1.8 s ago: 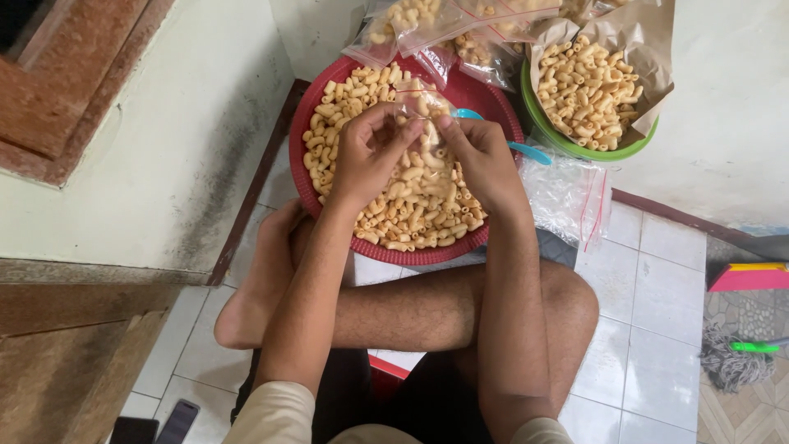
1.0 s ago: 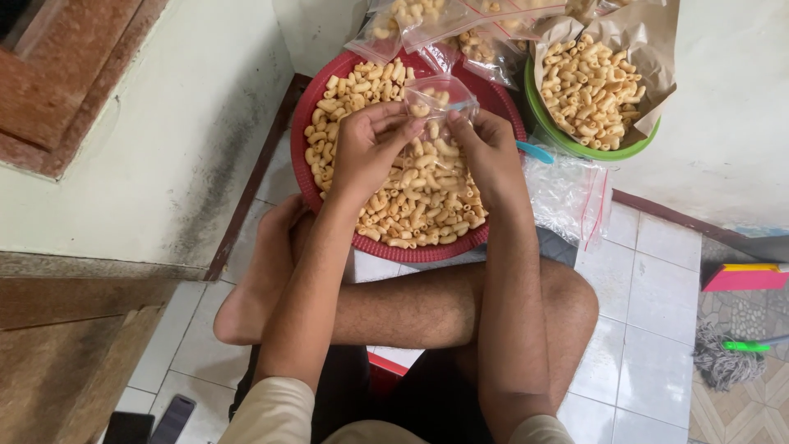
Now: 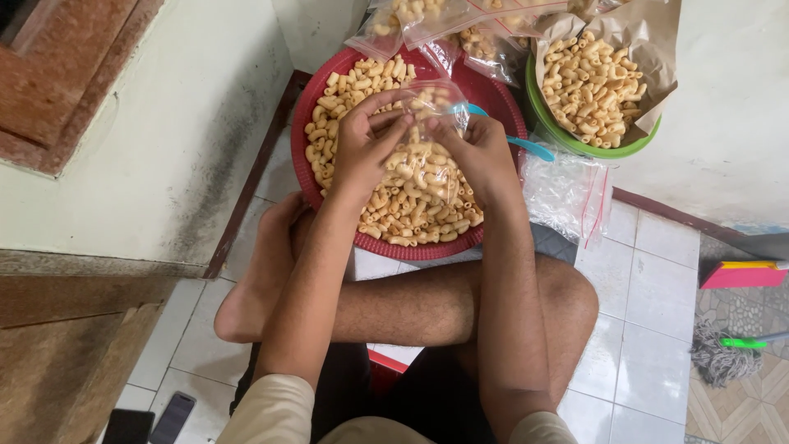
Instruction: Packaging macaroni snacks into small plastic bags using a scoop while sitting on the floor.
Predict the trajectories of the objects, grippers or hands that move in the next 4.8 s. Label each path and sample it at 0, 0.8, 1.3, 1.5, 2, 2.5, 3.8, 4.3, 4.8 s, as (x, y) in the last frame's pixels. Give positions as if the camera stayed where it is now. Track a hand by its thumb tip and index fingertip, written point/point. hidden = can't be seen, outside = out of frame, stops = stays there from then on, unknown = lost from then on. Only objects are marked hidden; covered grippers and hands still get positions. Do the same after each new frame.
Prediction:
clear zip bag filled with macaroni: (425, 142) (426, 146) (427, 151) (428, 145) (434, 163) (442, 158) (495, 138) (574, 39) (552, 31)
left hand: (417, 114)/(411, 95) (422, 118)/(407, 96) (410, 110)/(388, 77) (412, 106)/(406, 88) (437, 125)/(438, 126) (441, 125)/(442, 128) (494, 103)/(489, 106) outside unknown
right hand: (433, 123)/(439, 135) (451, 110)/(465, 88) (462, 119)/(459, 89) (454, 121)/(460, 86) (447, 128)/(447, 123) (459, 126)/(465, 129) (541, 118)/(539, 120) (659, 146)/(634, 139) (649, 143)/(618, 143)

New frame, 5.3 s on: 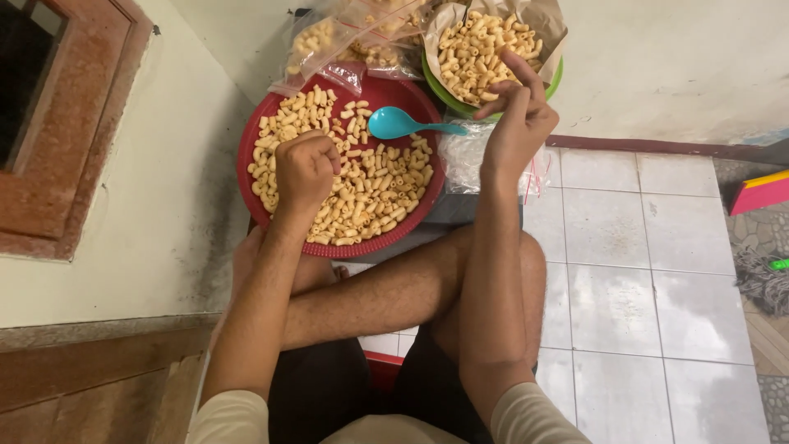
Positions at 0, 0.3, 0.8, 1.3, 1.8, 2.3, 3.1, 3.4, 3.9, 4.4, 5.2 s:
clear zip bag with red seal: hidden hidden hidden (508, 160) (520, 154) (511, 160) (513, 157) (534, 146) (351, 144) (353, 145) (345, 144)
left hand: (319, 158)/(337, 172) (319, 135)/(327, 131) (343, 135)/(348, 124) (344, 131)/(347, 122) (358, 141)/(360, 131) (351, 139)/(352, 127) (345, 138)/(345, 125) (345, 139)/(344, 127) (340, 156)/(329, 97) (310, 124)/(316, 123) (367, 155)/(344, 111)
right hand: (518, 86)/(501, 76) (530, 143)/(540, 132) (531, 163)/(548, 150) (555, 153)/(558, 146) (582, 130)/(581, 129) (584, 125)/(577, 127) (588, 110)/(578, 120) (602, 109)/(603, 113) (369, 139)/(383, 141) (381, 154)/(396, 150) (362, 143)/(359, 144)

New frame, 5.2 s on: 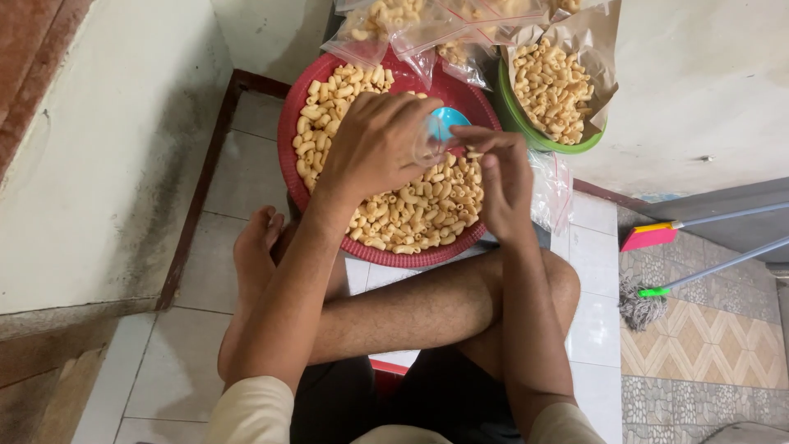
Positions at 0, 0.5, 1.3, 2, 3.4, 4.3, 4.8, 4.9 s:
clear zip bag with red seal: (432, 138) (417, 130) (409, 125) (405, 106) (393, 103) (394, 111) stops
blue plastic scoop: (450, 125) (452, 124) (424, 128) (450, 66) (448, 55) (442, 149) (460, 66) (470, 67)
left hand: (435, 153)/(439, 102) (437, 151)/(425, 87) (428, 139)/(415, 72) (422, 128)/(397, 69) (410, 123)/(385, 74) (409, 124)/(390, 87) stops
right hand: (486, 151)/(472, 148) (496, 159)/(502, 135) (467, 150)/(453, 133) (509, 137)/(498, 97) (505, 125)/(495, 87) (486, 155)/(482, 148) (507, 116)/(506, 95) (515, 116)/(514, 96)

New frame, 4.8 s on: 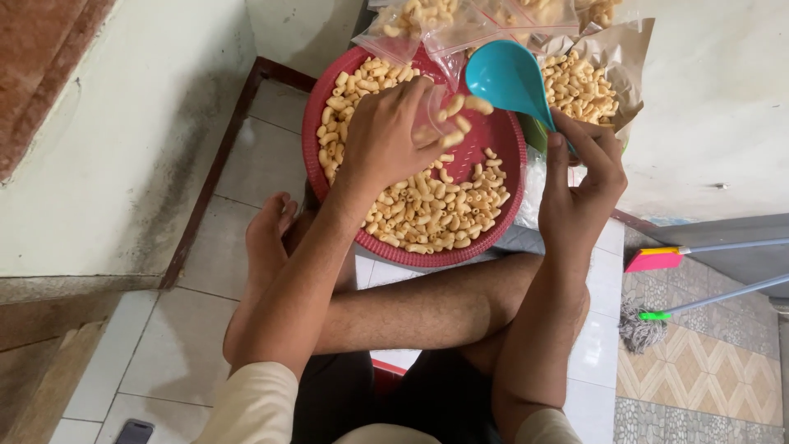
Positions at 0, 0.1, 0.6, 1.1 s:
blue plastic scoop: (505, 76) (515, 79) (463, 135) (508, 89)
right hand: (552, 132)/(554, 111) (560, 133)/(561, 113) (500, 158)/(495, 142) (550, 135)/(546, 116)

